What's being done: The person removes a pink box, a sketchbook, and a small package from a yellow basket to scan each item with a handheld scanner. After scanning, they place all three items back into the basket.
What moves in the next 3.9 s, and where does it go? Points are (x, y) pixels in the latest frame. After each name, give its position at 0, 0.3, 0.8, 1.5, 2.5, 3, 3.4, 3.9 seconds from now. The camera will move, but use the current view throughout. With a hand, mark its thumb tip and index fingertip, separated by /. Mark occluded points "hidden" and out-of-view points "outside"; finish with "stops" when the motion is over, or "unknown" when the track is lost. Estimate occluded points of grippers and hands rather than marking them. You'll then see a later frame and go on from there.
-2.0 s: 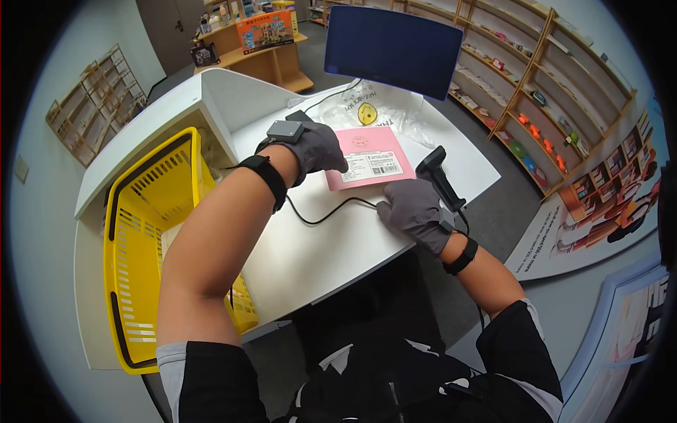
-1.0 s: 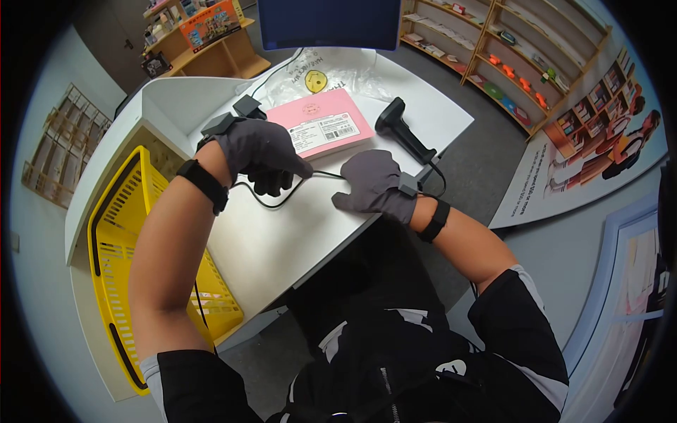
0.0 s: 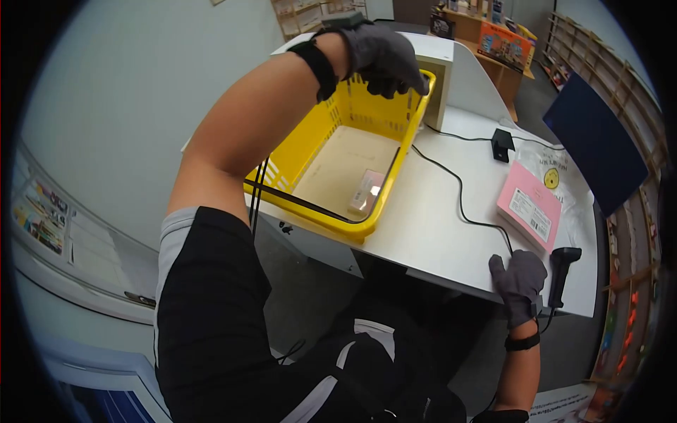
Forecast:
small pink box in clear plastic: (367, 192) (367, 192) (367, 192) (358, 198) (440, 73) (595, 222) (548, 226) (552, 221)
left hand: (429, 89)/(405, 89) (384, 145)/(370, 137) (382, 163)/(378, 165) (375, 181)/(367, 176) (435, 47)/(422, 51) (604, 209)/(589, 196) (556, 221)/(541, 212) (559, 215)/(542, 205)

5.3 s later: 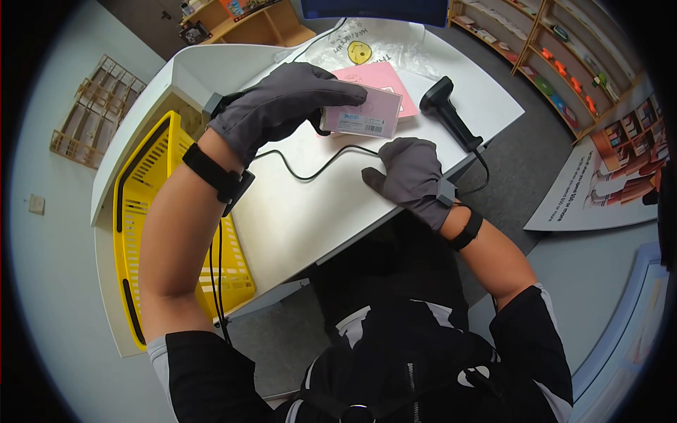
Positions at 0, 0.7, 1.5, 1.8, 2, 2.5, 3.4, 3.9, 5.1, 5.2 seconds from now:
small pink box in clear plastic: (362, 111) (364, 118) (363, 120) (363, 120) (363, 120) (375, 124) (370, 163) (372, 177) (360, 148) (359, 149)
black handheld barcode scanner: (449, 112) (449, 112) (449, 112) (449, 112) (449, 112) (449, 112) (442, 105) (451, 102) (442, 204) (440, 205)
left hand: (361, 96)/(343, 106) (364, 101)/(346, 110) (366, 104)/(343, 113) (358, 103)/(342, 111) (363, 103)/(346, 112) (370, 107)/(348, 112) (364, 159)/(349, 147) (358, 174)/(351, 169) (340, 157)/(332, 145) (334, 155)/(328, 145)
right hand: (369, 176)/(389, 158) (367, 174)/(389, 159) (368, 172)/(390, 160) (368, 173)/(390, 160) (368, 173)/(390, 159) (384, 149)/(382, 144) (432, 117)/(449, 100) (438, 130)/(447, 113) (430, 248)/(412, 206) (427, 249)/(410, 205)

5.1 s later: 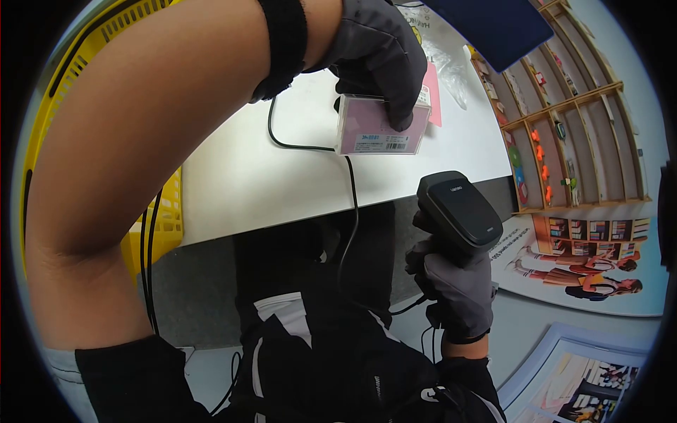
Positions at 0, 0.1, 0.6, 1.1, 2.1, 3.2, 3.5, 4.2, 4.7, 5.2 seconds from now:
small pink box in clear plastic: (383, 125) (383, 125) (379, 117) (367, 70) (371, 138) (404, 83) stops
black handheld barcode scanner: (455, 223) (455, 223) (463, 209) (468, 136) (460, 128) stops
left hand: (401, 127)/(379, 107) (401, 122)/(378, 104) (394, 121)/(377, 99) (387, 56)/(360, 35) (407, 126)/(382, 108) (341, 46)/(327, 41) (346, 44)/(325, 36) outside (133, 64)/(107, 74) (145, 106)/(144, 89)
right hand: (433, 261)/(427, 211) (432, 261)/(426, 210) (435, 237)/(436, 199) (463, 149)/(473, 147) (409, 155)/(446, 83) (413, 124)/(429, 108) (411, 149)/(419, 159) (415, 151)/(417, 157) (406, 145)/(415, 151) (407, 145)/(417, 151)

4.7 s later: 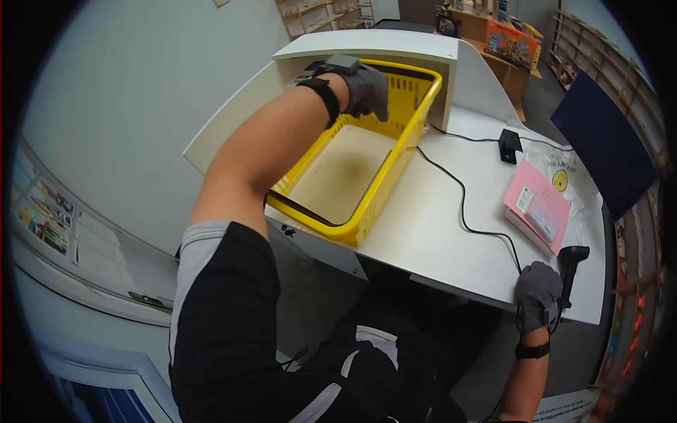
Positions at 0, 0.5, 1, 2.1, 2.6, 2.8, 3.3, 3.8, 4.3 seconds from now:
spiral sketchbook with unicorn cover: (343, 173) (343, 173) (353, 170) (328, 78) (328, 129) (337, 150) (340, 189) (340, 189) (351, 192)
left hand: (386, 121)/(365, 113) (369, 148)/(369, 135) (368, 130)/(367, 113) (308, 17)/(307, 5) (339, 62)/(339, 51) (352, 98)/(354, 90) (370, 144)/(373, 123) (381, 190)/(375, 175) (370, 152)/(371, 140)

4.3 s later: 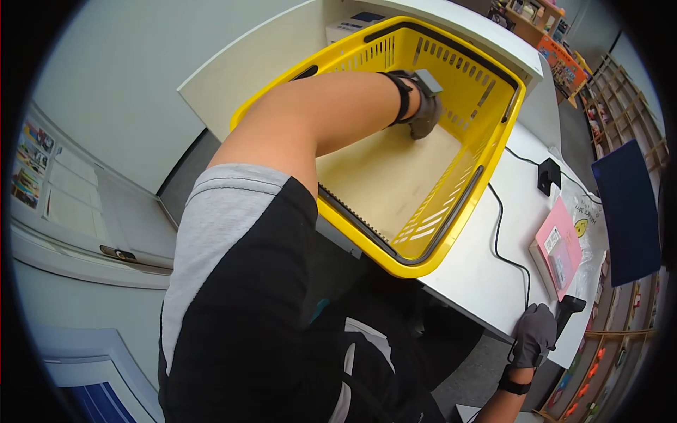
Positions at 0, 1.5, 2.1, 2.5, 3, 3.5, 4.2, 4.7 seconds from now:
spiral sketchbook with unicorn cover: (387, 182) (346, 155) (340, 149) (340, 148) (394, 152) (388, 164) (379, 181) (379, 181)
left hand: (414, 136)/(415, 121) (426, 114)/(419, 119) (420, 108)/(414, 116) (421, 109)/(415, 110) (460, 122)/(441, 107) (454, 125)/(437, 110) (412, 165)/(420, 154) (356, 211)/(365, 197)

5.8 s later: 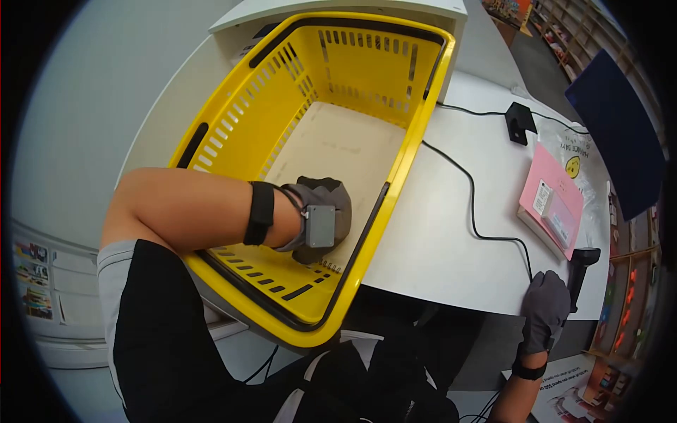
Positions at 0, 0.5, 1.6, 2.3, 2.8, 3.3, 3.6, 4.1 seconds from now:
spiral sketchbook with unicorn cover: (333, 169) (333, 152) (358, 114) (321, 76) outside hidden hidden (611, 345)
left hand: (308, 243)/(312, 228) (308, 240)/(304, 225) (307, 122)/(291, 114) (305, 59)/(298, 39) outside unknown
right hand: (541, 273)/(544, 285) (542, 275)/(545, 286) (543, 273)/(545, 283) (543, 273)/(545, 283) (543, 273)/(545, 282) (542, 278)/(546, 289) (594, 310)/(581, 311) (604, 370)/(596, 353)

